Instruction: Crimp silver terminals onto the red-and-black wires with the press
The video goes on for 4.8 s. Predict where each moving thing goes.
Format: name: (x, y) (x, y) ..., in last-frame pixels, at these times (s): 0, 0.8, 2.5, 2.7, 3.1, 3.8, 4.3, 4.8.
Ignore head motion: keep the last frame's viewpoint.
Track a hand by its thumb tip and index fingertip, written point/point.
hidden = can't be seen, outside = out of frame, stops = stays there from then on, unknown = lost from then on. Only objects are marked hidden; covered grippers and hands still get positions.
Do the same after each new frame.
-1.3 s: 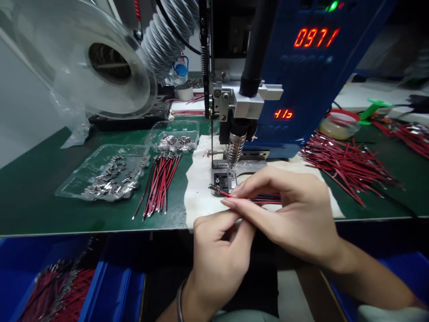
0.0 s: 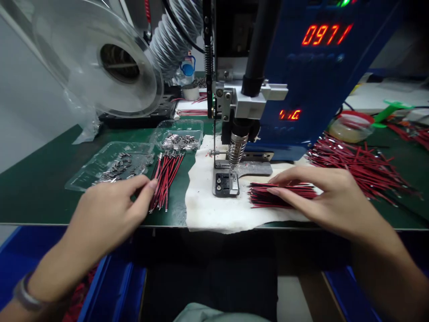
small silver terminal: hidden hidden hidden hidden hidden (222, 170) (229, 173) (231, 173)
left hand: (155, 188)/(147, 200) (146, 183)/(139, 185) (126, 176)/(122, 168) (132, 173)/(130, 169) (135, 173)/(133, 171) (220, 167)/(215, 162) (229, 173)/(228, 169) (230, 171)/(226, 170)
right hand: (276, 194)/(272, 187) (284, 193)/(293, 197) unknown

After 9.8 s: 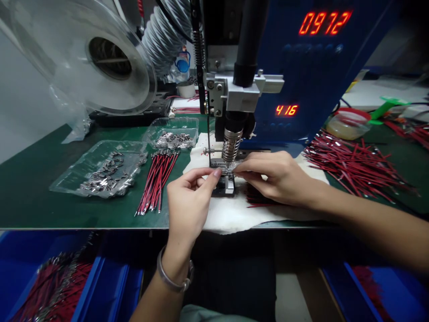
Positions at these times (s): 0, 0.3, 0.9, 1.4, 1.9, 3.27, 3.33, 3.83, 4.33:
red-and-black wire: (259, 175) (259, 175) (259, 175) (259, 175) (260, 175) (251, 210) (244, 205) (162, 170) hidden
small silver terminal: (225, 172) (225, 172) (223, 172) (222, 173) (223, 172) (225, 206) (217, 189) hidden hidden
left hand: (223, 171)/(218, 176) (223, 172)/(218, 177) (219, 172)/(218, 176) (220, 172)/(218, 177) (220, 172)/(217, 177) (263, 221)/(268, 235) (246, 214)/(250, 222) (168, 165)/(154, 176) (119, 175)/(106, 171)
right hand: (246, 175)/(234, 176) (246, 176)/(236, 176) (246, 176)/(236, 177) (246, 176)/(237, 177) (246, 176)/(237, 177) (256, 216)/(248, 213) (258, 206)/(246, 202) (262, 186)/(256, 186) (262, 181)/(254, 185)

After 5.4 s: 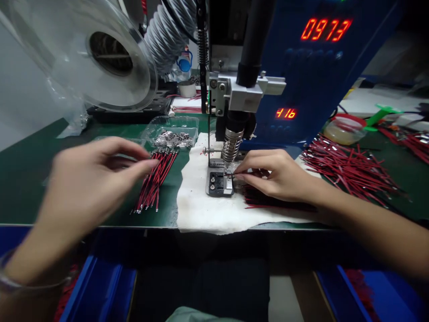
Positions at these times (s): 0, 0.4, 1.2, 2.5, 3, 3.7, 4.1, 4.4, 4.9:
small silver terminal: hidden (196, 178) (215, 169) (226, 173) stops

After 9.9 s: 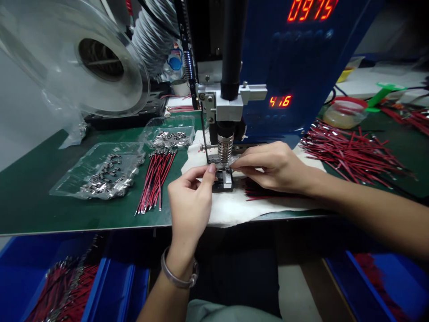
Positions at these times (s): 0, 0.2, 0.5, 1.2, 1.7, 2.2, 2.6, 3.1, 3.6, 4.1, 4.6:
red-and-black wire: (255, 169) (255, 169) (255, 169) (256, 169) (257, 168) (231, 179) (152, 175) hidden hidden hidden hidden
small silver terminal: (221, 169) (220, 169) (220, 169) (221, 169) (225, 168) (202, 152) hidden hidden hidden hidden hidden
left hand: (217, 167)/(216, 172) (217, 167)/(216, 172) (218, 167)/(217, 172) (217, 166)/(217, 172) (208, 172)/(214, 176) (231, 184)/(238, 190) (159, 167)/(146, 183) (127, 156)/(113, 162) unknown
right hand: (243, 169)/(234, 171) (243, 169)/(234, 171) (243, 169)/(234, 171) (243, 170)/(233, 171) (246, 171)/(237, 174) (248, 186)/(237, 179) (258, 180)/(257, 177) (262, 175)/(256, 180) (261, 175)/(251, 178) (259, 178)/(253, 183) (254, 174)/(250, 176)

